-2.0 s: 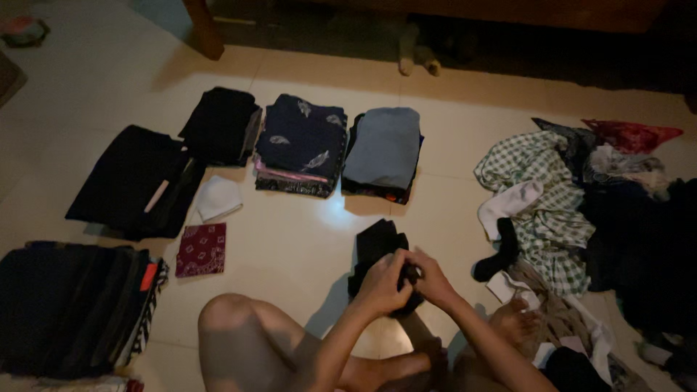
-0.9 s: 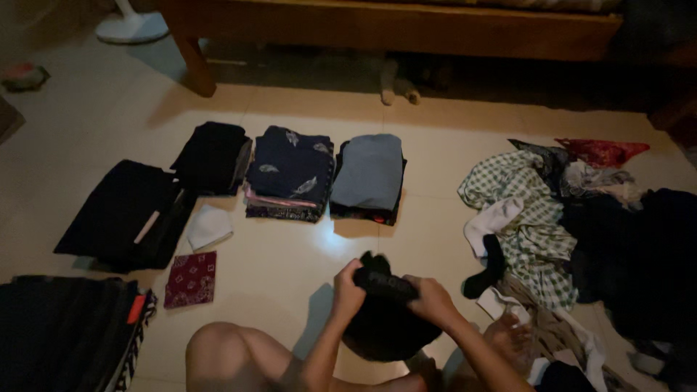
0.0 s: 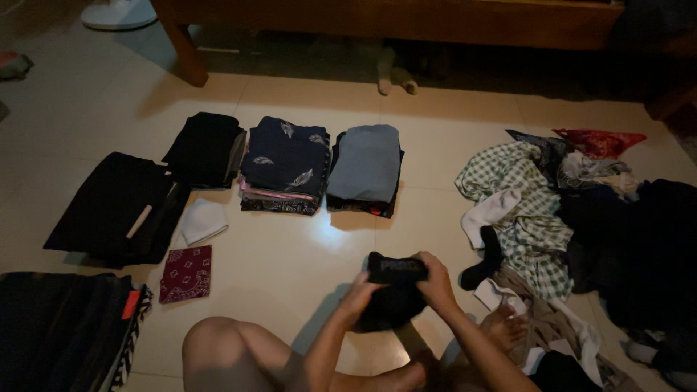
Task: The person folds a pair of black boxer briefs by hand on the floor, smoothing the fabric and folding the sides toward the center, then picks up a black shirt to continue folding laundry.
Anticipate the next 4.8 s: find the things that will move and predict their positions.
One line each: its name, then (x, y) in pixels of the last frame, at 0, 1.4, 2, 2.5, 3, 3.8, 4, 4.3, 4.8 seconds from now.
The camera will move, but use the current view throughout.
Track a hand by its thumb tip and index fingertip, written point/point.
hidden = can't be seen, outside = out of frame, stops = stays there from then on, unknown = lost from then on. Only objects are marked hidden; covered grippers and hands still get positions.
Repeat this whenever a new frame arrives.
black boxer briefs: (392, 292) (379, 293) (365, 283) (368, 285) (368, 279) (400, 263) (392, 246) (373, 245) (380, 237)
left hand: (386, 280)/(391, 278) (334, 289)/(341, 274) (368, 300)/(347, 294) (363, 304)/(339, 284) (334, 265)/(341, 260) (369, 223)/(390, 222) (323, 210)/(350, 210) (339, 214)/(360, 204) (376, 248)/(376, 222)
right hand: (419, 279)/(414, 261) (447, 251)/(437, 256) (433, 267)/(436, 260) (414, 279)/(411, 276) (396, 295)/(388, 294) (435, 257)/(431, 246) (477, 239)/(481, 238) (456, 239)/(459, 225) (419, 225)/(431, 223)

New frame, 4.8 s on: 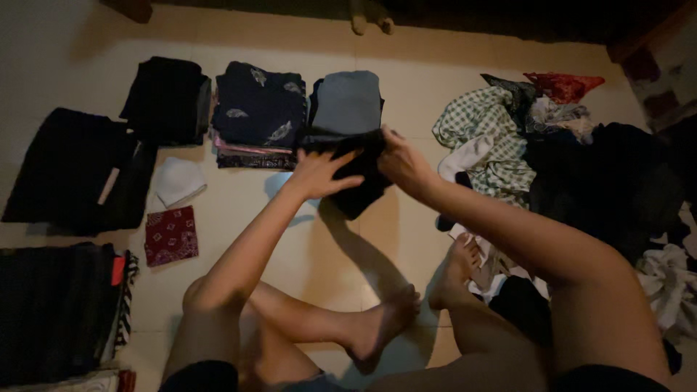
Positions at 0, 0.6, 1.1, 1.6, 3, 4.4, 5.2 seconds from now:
black boxer briefs: (355, 174) (337, 184) (338, 175) (349, 183) (336, 229) (340, 230) (332, 253)
left hand: (352, 184)/(350, 160) (284, 192)/(288, 176) (255, 165)/(272, 146) (290, 193)/(282, 187) (255, 266)/(252, 263) (271, 197)/(251, 172) (266, 193)/(265, 155)
right hand: (393, 160)/(405, 158) (426, 140)/(431, 132) (413, 142)/(410, 130) (430, 134)/(434, 121) (375, 270)/(363, 253) (397, 184)/(404, 172) (336, 152)/(314, 129)

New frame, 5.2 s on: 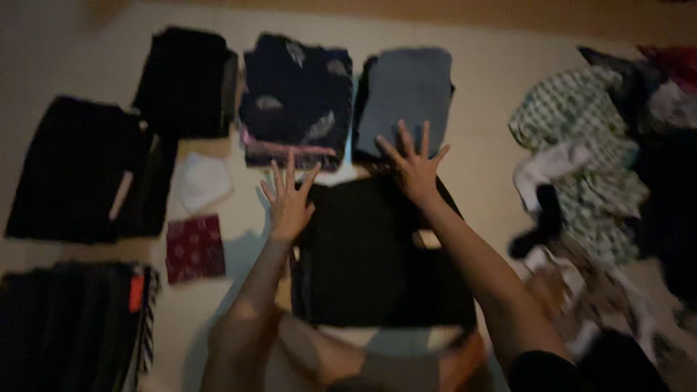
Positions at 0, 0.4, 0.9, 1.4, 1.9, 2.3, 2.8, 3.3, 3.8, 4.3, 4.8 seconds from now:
black boxer briefs: (376, 253) (376, 253) (376, 253) (370, 239) (365, 227) (359, 224) (361, 213) (360, 220) (368, 219) (360, 224) (357, 223)
clothes stack with navy leaf-print top: (296, 102) (301, 66) (295, 90) stops
clothes stack with gray-blue top: (405, 105) (408, 66) (398, 83) stops
left hand: (313, 208)/(316, 166) (305, 128)/(314, 87) (315, 130)/(306, 106) (317, 160)/(302, 158) (303, 153)/(302, 153) (300, 207)/(285, 203) (303, 238)/(295, 224) (320, 252)/(312, 225) (329, 205)/(322, 185) (333, 188)/(328, 163) (300, 159)/(286, 142)
right hand: (402, 165)/(379, 137) (395, 116)/(375, 90) (394, 120)/(401, 95) (411, 178)/(422, 179) (450, 157)/(460, 144) (431, 186)/(438, 177) (351, 255)/(359, 228) (387, 270)/(393, 246) (412, 207)/(431, 186) (393, 163)/(392, 144) (409, 135)/(429, 129)

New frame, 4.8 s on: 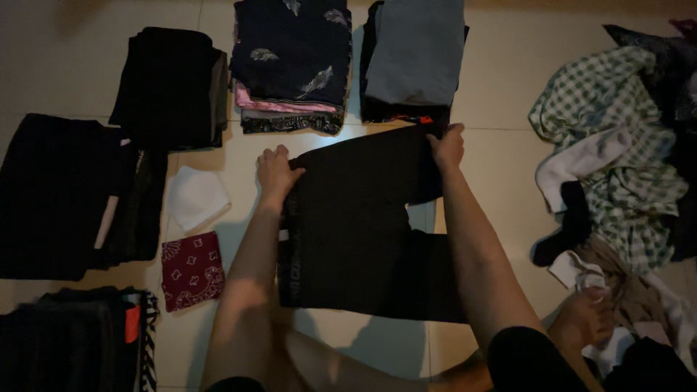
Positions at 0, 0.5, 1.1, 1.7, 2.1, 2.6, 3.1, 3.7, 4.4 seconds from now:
black boxer briefs: (368, 226) (376, 276) (382, 300) (384, 291) (382, 276) (380, 267) (379, 265) (376, 270) (374, 260)
left hand: (302, 172)/(284, 154) (286, 248)/(285, 234) (291, 322)/(297, 315) (361, 293)/(365, 268) (371, 243)/(376, 220) (389, 218)/(386, 209) (418, 269)/(422, 243) (328, 249)/(327, 223) (423, 282)/(420, 278)
right hand: (425, 134)/(448, 124) (480, 220)/(487, 210) (482, 343)/(484, 332) (422, 285)/(429, 259) (466, 258)/(477, 243) (479, 244)/(486, 239) (415, 271)/(423, 245) (436, 273)/(445, 246) (467, 243)/(478, 237)

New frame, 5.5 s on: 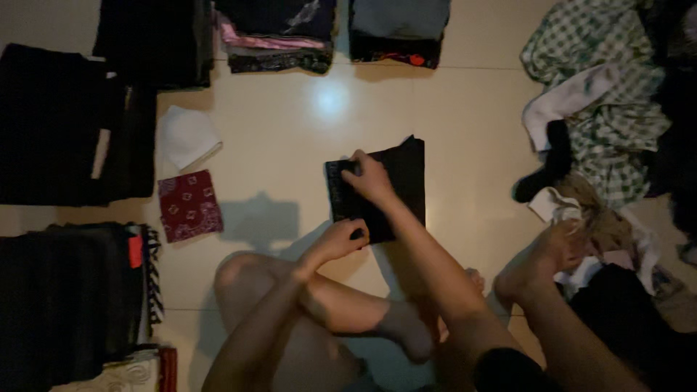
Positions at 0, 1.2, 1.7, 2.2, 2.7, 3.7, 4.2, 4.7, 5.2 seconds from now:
black boxer briefs: (383, 192) (366, 199) (370, 201) (368, 202) (369, 200) (373, 204) (372, 205) (378, 198) (371, 197)
left hand: (368, 240)/(365, 238) (362, 204)/(354, 175) (344, 197)/(320, 187) (349, 205)/(315, 176) (352, 209)/(353, 198) (356, 211)/(357, 202) (356, 211)/(358, 202) (355, 207)/(356, 196) (352, 204)/(353, 195)
right hand: (344, 174)/(354, 161) (375, 199)/(378, 174) (395, 194)/(407, 190) (393, 205)/(400, 174) (396, 205)/(398, 179) (397, 206)/(399, 182) (402, 206)/(401, 182) (397, 103)/(402, 80) (390, 73)/(399, 63)

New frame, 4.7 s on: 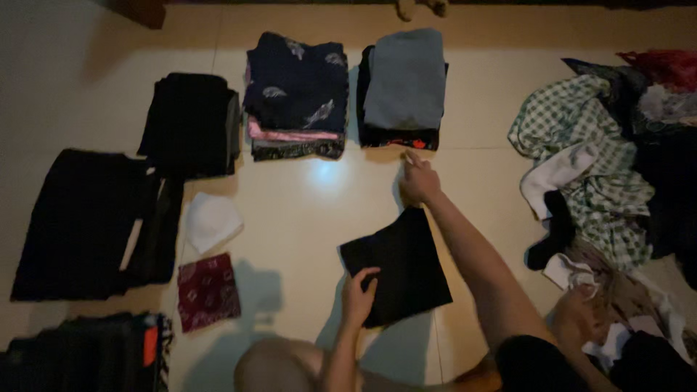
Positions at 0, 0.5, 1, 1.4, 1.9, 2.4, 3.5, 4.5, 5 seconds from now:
black boxer briefs: (397, 270) (391, 269) (396, 270) (394, 271) (394, 271) (394, 274) (385, 285) (372, 257) (291, 217)
left hand: (376, 280)/(376, 270) (372, 278)/(373, 269) (373, 279)/(375, 270) (372, 282)/(373, 272) (373, 280)/(374, 270) (377, 283)/(376, 272) (390, 296)/(378, 272) (352, 263)/(340, 238) (258, 224)/(252, 199)
right hand: (403, 181)/(404, 162) (393, 157)/(399, 148) (405, 162)/(401, 157) (403, 166)/(404, 161) (405, 169)/(408, 160) (407, 219)/(416, 217) (452, 168)/(454, 163) (432, 256)/(433, 241) (418, 261)/(422, 240)

